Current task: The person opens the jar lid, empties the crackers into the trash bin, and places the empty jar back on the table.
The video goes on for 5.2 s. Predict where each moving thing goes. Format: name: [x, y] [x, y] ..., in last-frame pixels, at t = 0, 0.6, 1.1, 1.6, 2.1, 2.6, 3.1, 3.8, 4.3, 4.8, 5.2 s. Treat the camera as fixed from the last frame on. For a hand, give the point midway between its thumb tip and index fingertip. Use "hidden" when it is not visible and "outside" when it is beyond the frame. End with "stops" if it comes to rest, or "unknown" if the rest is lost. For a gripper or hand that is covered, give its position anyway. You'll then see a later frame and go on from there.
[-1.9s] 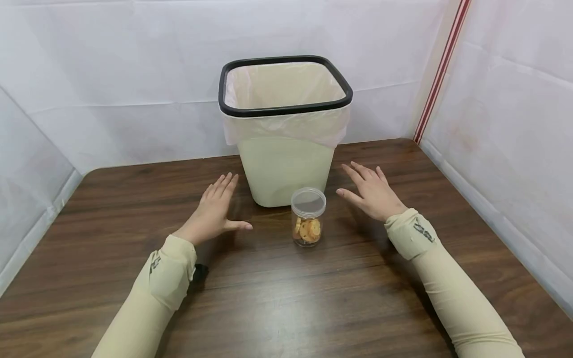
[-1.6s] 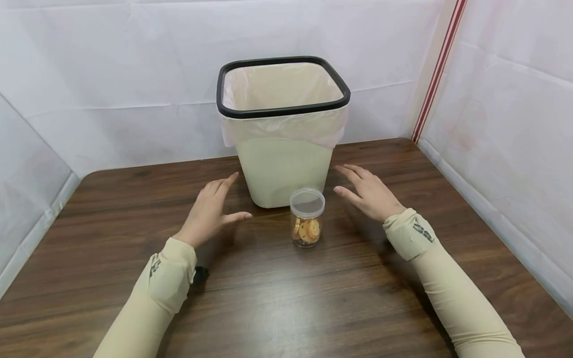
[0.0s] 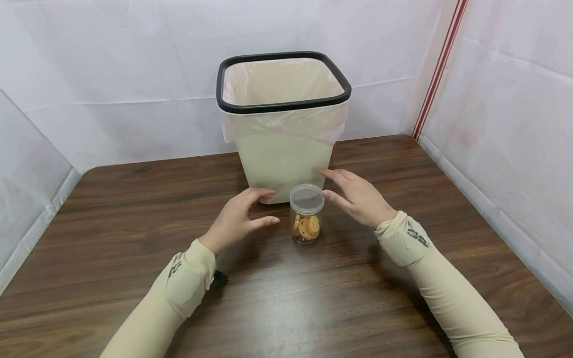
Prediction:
left hand: [272, 206] [283, 208] [294, 210] stops
right hand: [313, 181] [307, 186] [303, 189] [300, 194] [300, 195] [301, 195] stops

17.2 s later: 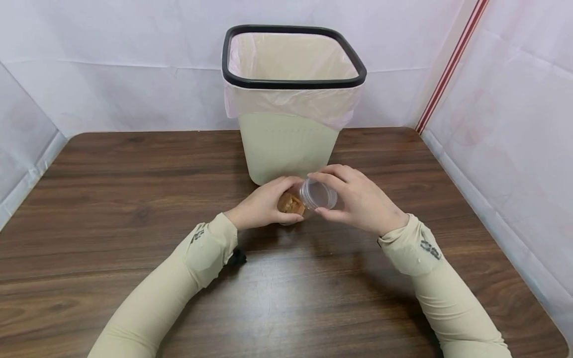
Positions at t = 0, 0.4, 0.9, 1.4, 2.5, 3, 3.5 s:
clear plastic jar of crackers: [299, 201] [298, 200] [295, 200] [292, 200] [287, 201] [287, 201] hidden
translucent round jar lid: [320, 194] [323, 192] [333, 186] [337, 186] [332, 193] [334, 195] hidden
left hand: [298, 199] [297, 199] [294, 197] [290, 195] [281, 195] [282, 195] unknown
right hand: [307, 193] [309, 191] [318, 183] [320, 183] [318, 191] [320, 193] unknown

